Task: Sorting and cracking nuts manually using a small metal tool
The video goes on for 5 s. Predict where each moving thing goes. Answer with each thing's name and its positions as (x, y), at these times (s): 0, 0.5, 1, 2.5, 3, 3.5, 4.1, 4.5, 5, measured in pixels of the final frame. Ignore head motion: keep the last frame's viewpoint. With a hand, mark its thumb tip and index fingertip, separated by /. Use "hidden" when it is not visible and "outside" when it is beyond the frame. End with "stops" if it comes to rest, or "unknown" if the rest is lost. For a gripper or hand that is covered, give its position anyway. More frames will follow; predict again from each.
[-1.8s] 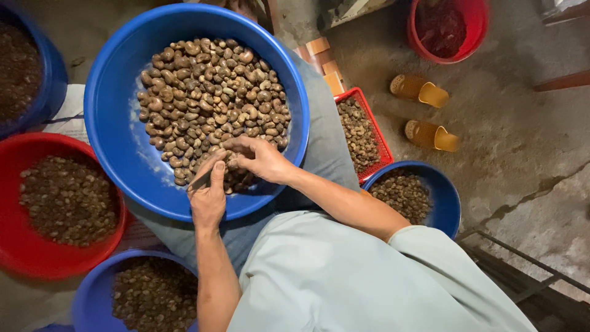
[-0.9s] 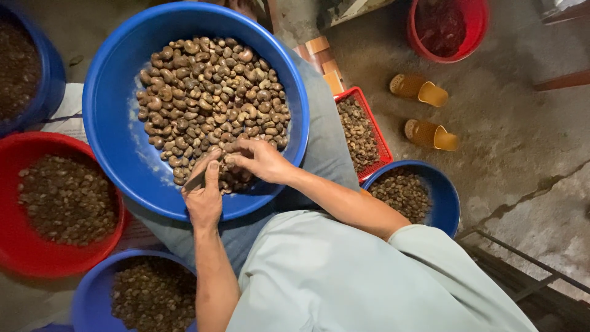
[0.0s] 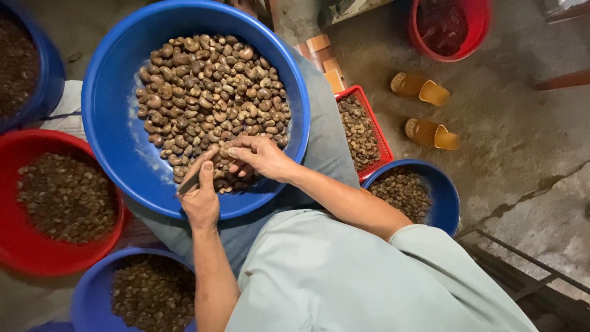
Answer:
left hand: (206, 161)/(213, 150) (206, 161)/(214, 150) (206, 162)/(213, 151) (206, 162)/(213, 150) (199, 160)/(207, 149) (209, 159)/(216, 150) (213, 157)/(217, 150) (212, 159)/(212, 149) (222, 154)/(220, 151)
right hand: (232, 151)/(224, 146) (230, 155)/(227, 147) (230, 156)/(229, 149) (230, 155)/(223, 143) (235, 149)/(227, 138) (385, 150)/(390, 148) (396, 160)/(400, 151) (264, 140)/(254, 132) (239, 146)/(237, 144)

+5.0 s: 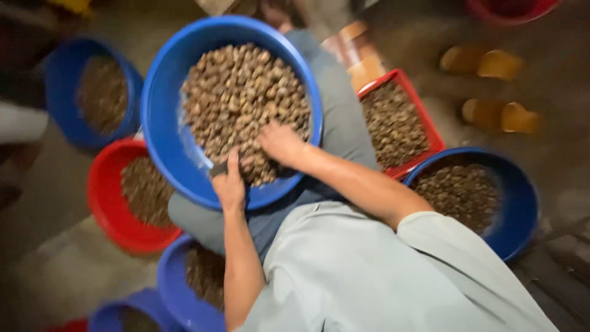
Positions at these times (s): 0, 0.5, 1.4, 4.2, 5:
brown cashew nut: hidden (247, 146) (377, 118) hidden hidden
left hand: (238, 149)/(241, 147) (233, 151)/(238, 144) (232, 157)/(238, 151) (230, 153)/(236, 147) (226, 152)/(234, 148)
right hand: (263, 142)/(262, 140) (249, 147)/(250, 138) (373, 119)/(382, 107) outside unknown

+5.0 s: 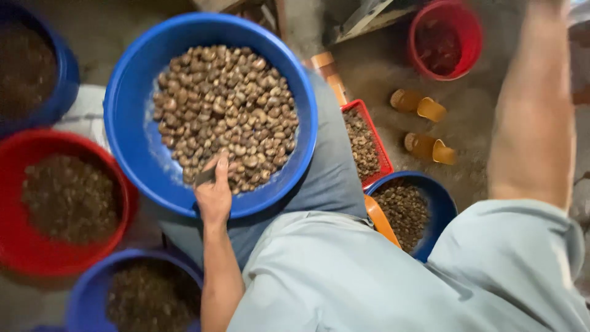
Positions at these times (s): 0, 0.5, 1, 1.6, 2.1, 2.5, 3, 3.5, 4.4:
small flat metal blade: (206, 176) (202, 180) (196, 182) (208, 181) (206, 181) (204, 182) (204, 182) (204, 182) (211, 183)
left hand: (221, 157)/(227, 153) (214, 162)/(218, 154) (208, 163)/(210, 154) (223, 164)/(229, 154) (223, 164)/(229, 156) (218, 166)/(226, 157) (219, 167)/(225, 158) (221, 165)/(228, 156) (231, 165)/(235, 157)

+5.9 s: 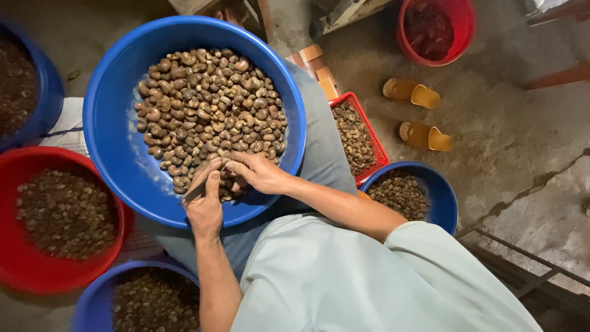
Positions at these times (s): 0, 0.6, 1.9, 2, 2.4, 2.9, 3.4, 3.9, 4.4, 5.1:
brown cashew nut: (224, 163) (226, 160) (254, 148) (294, 135) hidden hidden hidden hidden hidden hidden
left hand: (217, 171)/(219, 162) (213, 171)/(216, 162) (206, 169)/(210, 160) (206, 170)/(212, 162) (213, 169)/(217, 161) (213, 168)/(215, 161) (206, 171)/(211, 161) (205, 170)/(209, 161) (196, 167)/(200, 157) (202, 169)/(205, 160)
right hand: (230, 163)/(219, 154) (230, 160)/(220, 163) (256, 148)/(251, 140) (296, 132)/(293, 122) (379, 171)/(382, 173) (398, 182)/(405, 180) (261, 118)/(249, 108) (209, 118)/(203, 110) (220, 162)/(208, 143) (217, 163)/(213, 153)

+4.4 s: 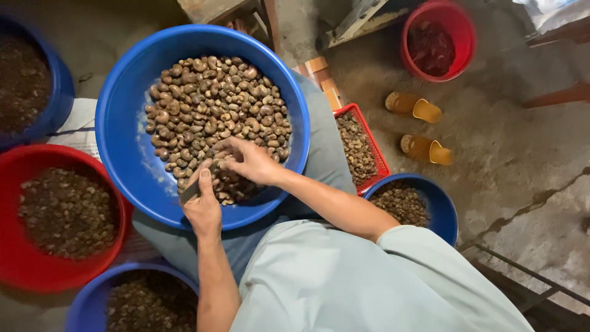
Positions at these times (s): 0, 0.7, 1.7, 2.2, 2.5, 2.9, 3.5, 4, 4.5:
left hand: (202, 169)/(206, 159) (208, 170)/(210, 162) (199, 173)/(205, 162) (199, 172)/(204, 163) (197, 173)/(202, 162) (202, 171)/(206, 161) (205, 174)/(208, 164) (204, 174)/(208, 165) (213, 175)/(218, 166)
right hand: (225, 164)/(215, 146) (223, 165)/(219, 155) (223, 166)/(215, 155) (222, 171)/(218, 163) (219, 173)/(215, 163) (220, 170)/(217, 158) (222, 172)/(217, 160) (228, 161)/(223, 145) (380, 165)/(385, 168)

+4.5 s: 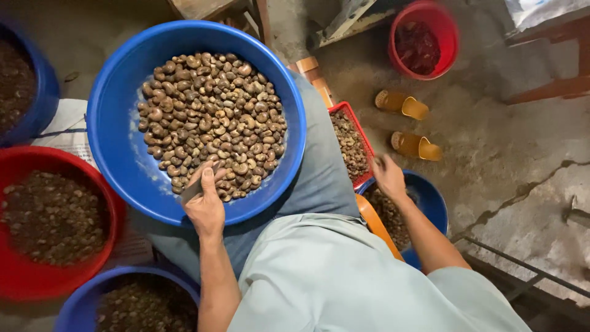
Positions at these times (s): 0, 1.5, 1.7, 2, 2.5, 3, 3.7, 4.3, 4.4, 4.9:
brown cashew nut: hidden hidden (218, 118) (216, 166) (221, 164) stops
right hand: (371, 160)/(376, 163) (226, 110)/(225, 106) (222, 124)/(222, 113) (223, 153)/(218, 146) (227, 165)/(225, 152) (227, 167)/(224, 154) (226, 167)/(224, 155) (227, 166)/(224, 156) stops

